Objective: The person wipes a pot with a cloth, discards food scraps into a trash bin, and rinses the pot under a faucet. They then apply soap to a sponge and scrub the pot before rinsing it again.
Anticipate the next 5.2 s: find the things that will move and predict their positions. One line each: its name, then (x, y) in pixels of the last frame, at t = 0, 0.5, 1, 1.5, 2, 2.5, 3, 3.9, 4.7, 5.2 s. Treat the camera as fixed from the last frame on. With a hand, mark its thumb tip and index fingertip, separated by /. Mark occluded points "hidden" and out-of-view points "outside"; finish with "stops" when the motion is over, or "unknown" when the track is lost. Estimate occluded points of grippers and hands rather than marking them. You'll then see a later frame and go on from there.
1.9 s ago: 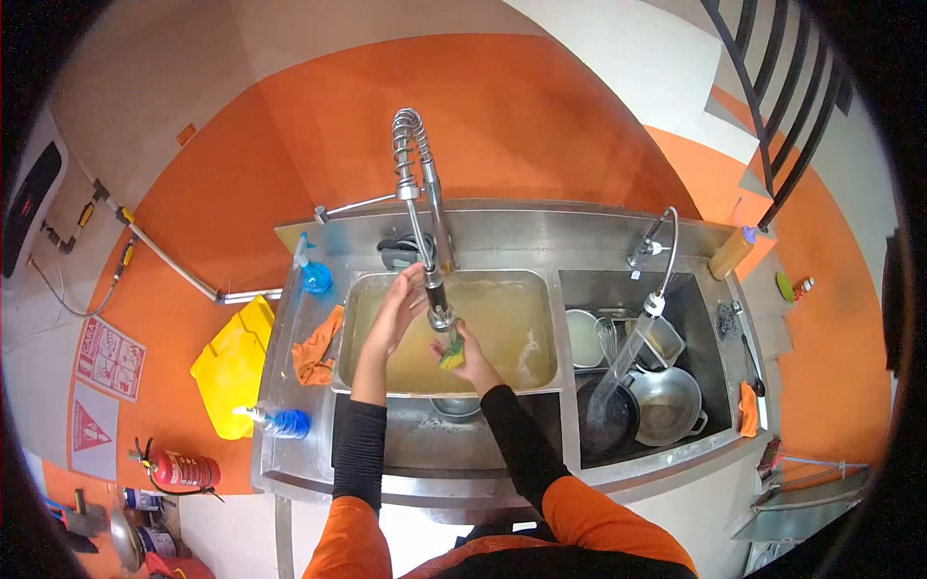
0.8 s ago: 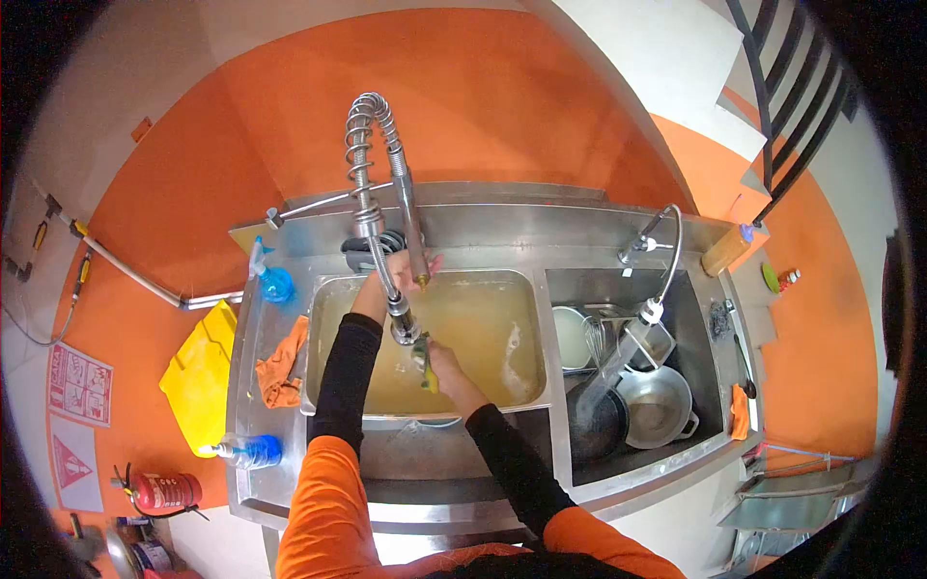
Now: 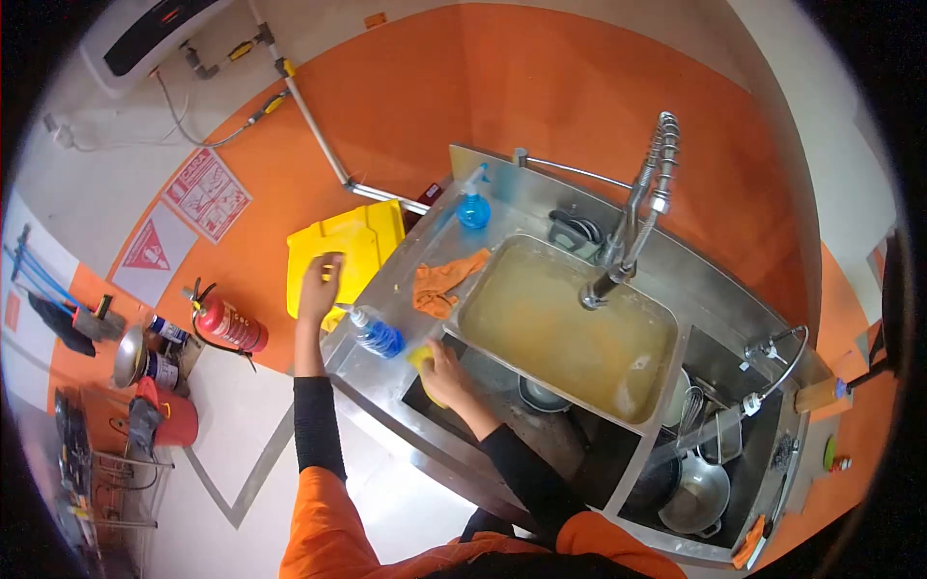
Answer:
yellow-green sponge: (424, 365) (412, 382) (378, 349) (388, 348) (513, 429) (706, 503) (691, 500) (668, 495) (726, 516) (698, 535)
black pot with silver exterior: (650, 481) (650, 481) (650, 481) (650, 481) (650, 481) (650, 481) (633, 474) (636, 486) (704, 499) (672, 511)
left hand: (340, 264)/(340, 259) (362, 306)/(359, 310) (352, 271)/(352, 281) (360, 270)/(348, 276) (401, 317)/(382, 299) (652, 482)/(643, 465) (596, 470)/(581, 456) (618, 452)/(615, 455) (692, 490)/(681, 486) (632, 507)/(633, 494)
right hand: (426, 361)/(436, 344) (408, 365)/(416, 349) (379, 334)/(394, 315) (393, 331)/(403, 314) (513, 410)/(500, 406) (710, 491)/(705, 492) (672, 485)/(673, 487) (667, 487)/(669, 490) (727, 502)/(730, 492) (697, 529)/(708, 514)

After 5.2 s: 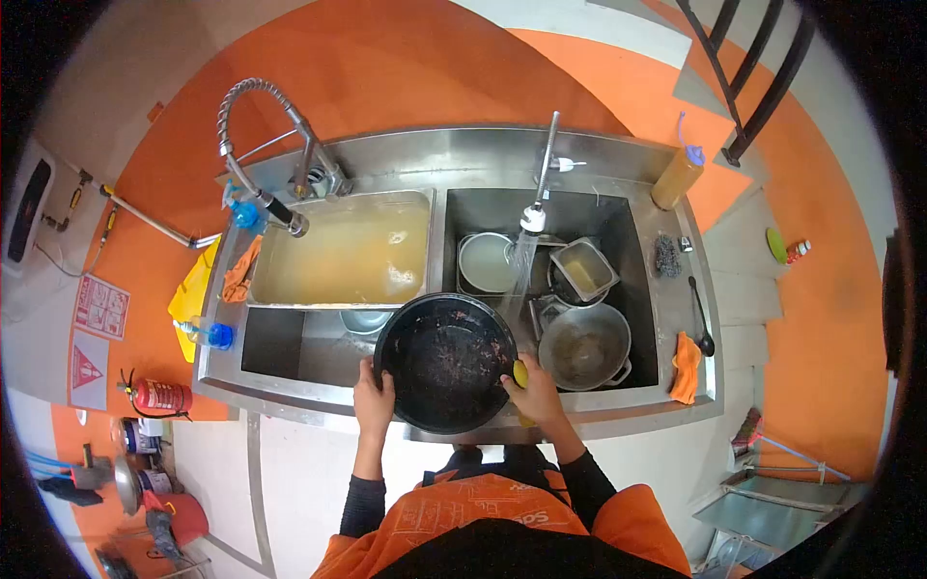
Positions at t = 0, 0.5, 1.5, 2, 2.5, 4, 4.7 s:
yellow-green sponge: (521, 382) (412, 329) (414, 370) (427, 369) (419, 359) (423, 356) hidden
black pot with silver exterior: (446, 363) (437, 364) (444, 366) (443, 366) (439, 365) (434, 364) (414, 363)
left hand: (384, 371)/(377, 358) (379, 341)/(377, 330) (460, 417)/(447, 403) (487, 465)/(483, 459) (491, 488)/(498, 474) (385, 378)/(371, 371) (369, 360)/(363, 336)
right hand: (507, 374)/(521, 354) (412, 334)/(416, 320) (430, 372)/(415, 352) (416, 368)/(420, 354) (406, 355)/(416, 351) (409, 348)/(422, 330) (423, 391)/(419, 384)

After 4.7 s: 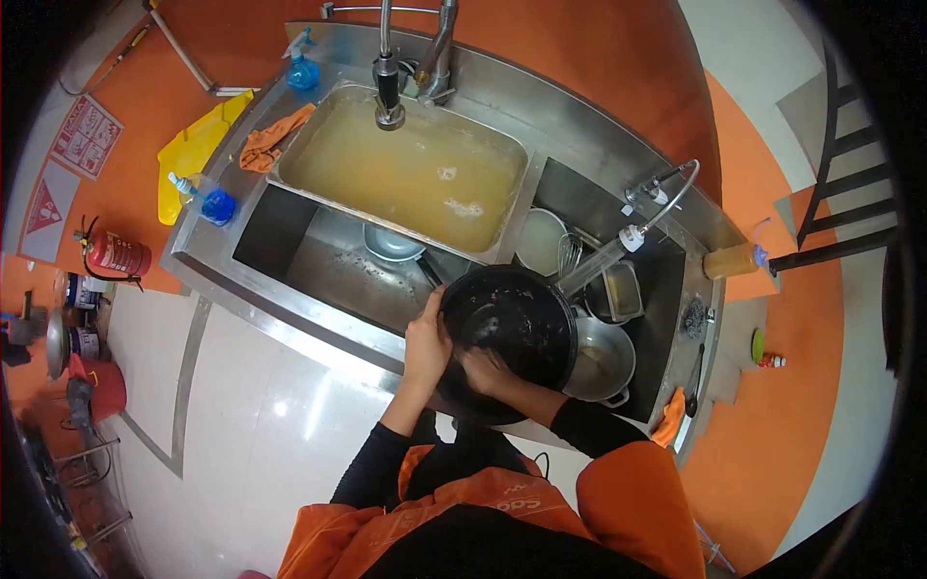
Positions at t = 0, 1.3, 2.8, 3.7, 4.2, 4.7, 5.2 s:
yellow-green sponge: hidden hidden (478, 347) (491, 361) (481, 364) stops
left hand: (438, 315)/(443, 286) (447, 302)/(451, 277) (444, 323)/(453, 281) (444, 327)/(448, 283) (434, 313)/(439, 277) (452, 307)/(456, 278) (458, 308)/(458, 280)
right hand: (466, 361)/(462, 351) (499, 371)/(498, 363) (498, 337)/(490, 322) (490, 330)/(480, 319) (596, 298)/(587, 302) (675, 206)/(667, 205) (672, 199)/(668, 200)

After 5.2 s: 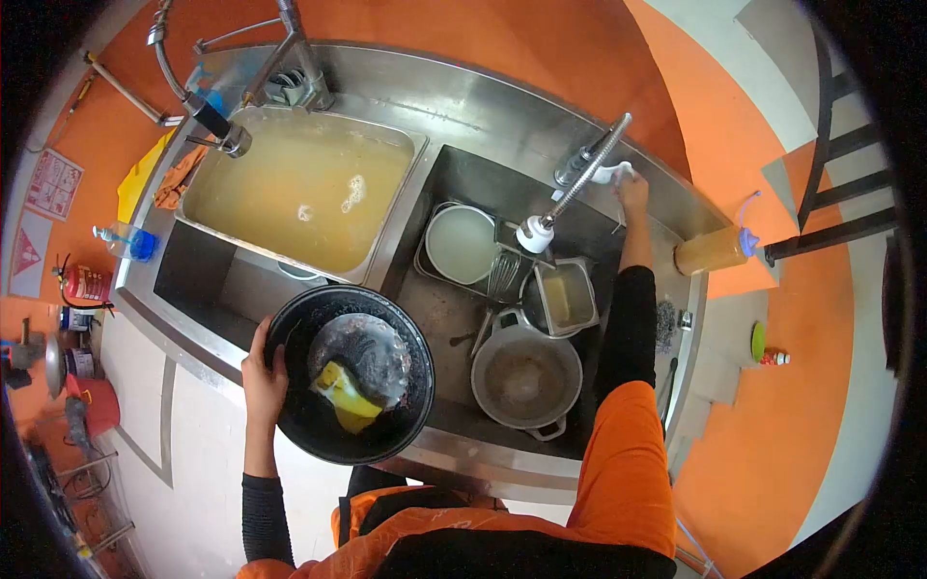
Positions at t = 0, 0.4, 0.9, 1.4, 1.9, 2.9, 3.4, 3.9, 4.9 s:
yellow-green sponge: (346, 398) (346, 398) (355, 360) (364, 356) (385, 360) (365, 369) hidden hidden hidden
black pot with silver exterior: (349, 373) (343, 377) (326, 382) (316, 378) (316, 373) (328, 387) (325, 392) (327, 389) (367, 384)
left hand: (277, 345)/(273, 315) (282, 331)/(274, 311) (279, 326)/(283, 301) (275, 333)/(281, 303) (277, 341)/(279, 302) (288, 345)/(291, 304) (283, 345)/(286, 307) (282, 346)/(285, 308) (260, 361)/(213, 309)
right hand: (618, 175)/(615, 178) (367, 411)/(377, 396) (345, 348)/(348, 334) (348, 376)/(351, 363) (371, 355)/(375, 344) (353, 347)/(360, 345) (366, 432)/(374, 419) (341, 375)/(350, 373) (336, 358)/(336, 346)

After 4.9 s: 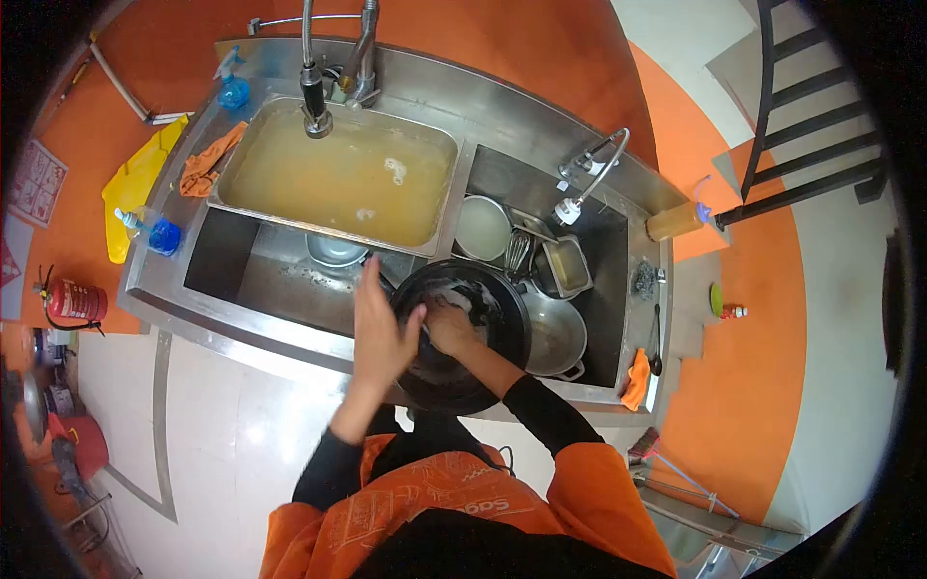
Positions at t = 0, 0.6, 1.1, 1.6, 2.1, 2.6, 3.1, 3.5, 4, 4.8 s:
yellow-green sponge: hidden (453, 321) (435, 327) (447, 329) (459, 332) (457, 336) (456, 340) (438, 327) hidden hidden
black pot with silver exterior: (458, 336) (468, 333) (469, 332) (471, 337) (476, 338) (476, 338) (474, 337) (474, 336) (479, 339) (481, 340)
left hand: (418, 306)/(371, 261) (418, 284)/(437, 256) (419, 286)/(435, 258) (421, 290)/(438, 262) (425, 292)/(439, 267) (421, 294)/(436, 269) (421, 293)/(435, 268) (428, 287)/(438, 268) (429, 287)/(442, 267) (423, 296)/(437, 273)
right hand: (428, 318)/(422, 308) (455, 306)/(458, 305) (432, 309)/(433, 307) (424, 350)/(428, 346) (459, 333)/(462, 328) (437, 348)/(441, 344) (457, 325)/(459, 324) (444, 308)/(444, 305) (437, 377)/(442, 370) (445, 370)/(446, 367)

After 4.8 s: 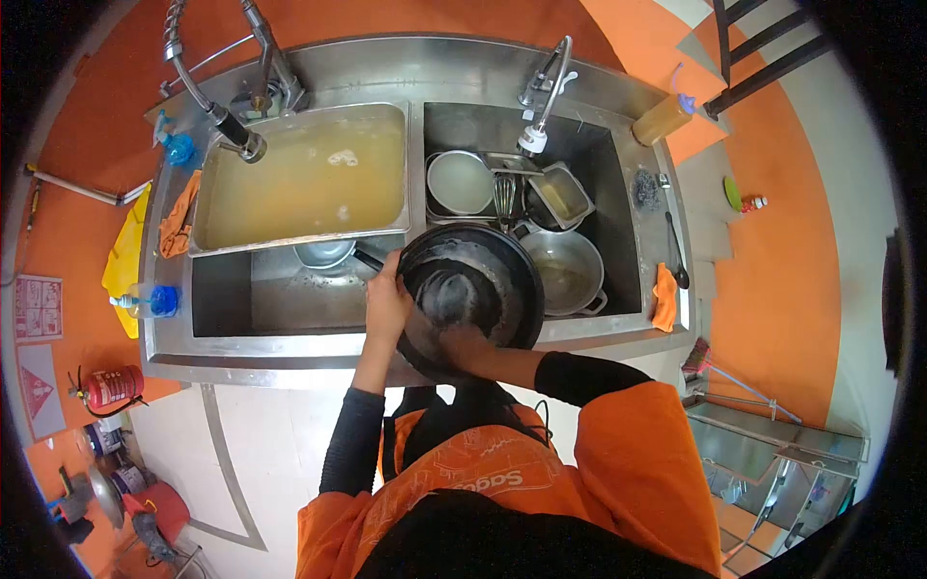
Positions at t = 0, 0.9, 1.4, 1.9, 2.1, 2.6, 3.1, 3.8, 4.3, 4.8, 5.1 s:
black pot with silver exterior: (469, 303) (457, 302) (448, 301) (446, 298) (447, 299) (447, 300) (448, 301) stops
left hand: (397, 275)/(403, 248) (394, 287)/(393, 255) (393, 287)/(390, 256) (394, 290)/(387, 258) (392, 288)/(385, 258) (392, 293)/(384, 261) (392, 291)/(384, 258) (393, 294)/(385, 262) (394, 298)/(385, 269) stops
right hand: (450, 340)/(451, 336) (458, 309)/(458, 305) (461, 289)/(465, 288) (459, 283)/(465, 282) (448, 325)/(452, 323) (463, 319)/(464, 314) (483, 293)/(487, 290) (471, 286)/(471, 285) (475, 296)/(474, 289) (470, 289)/(471, 282) (473, 296)/(472, 290)

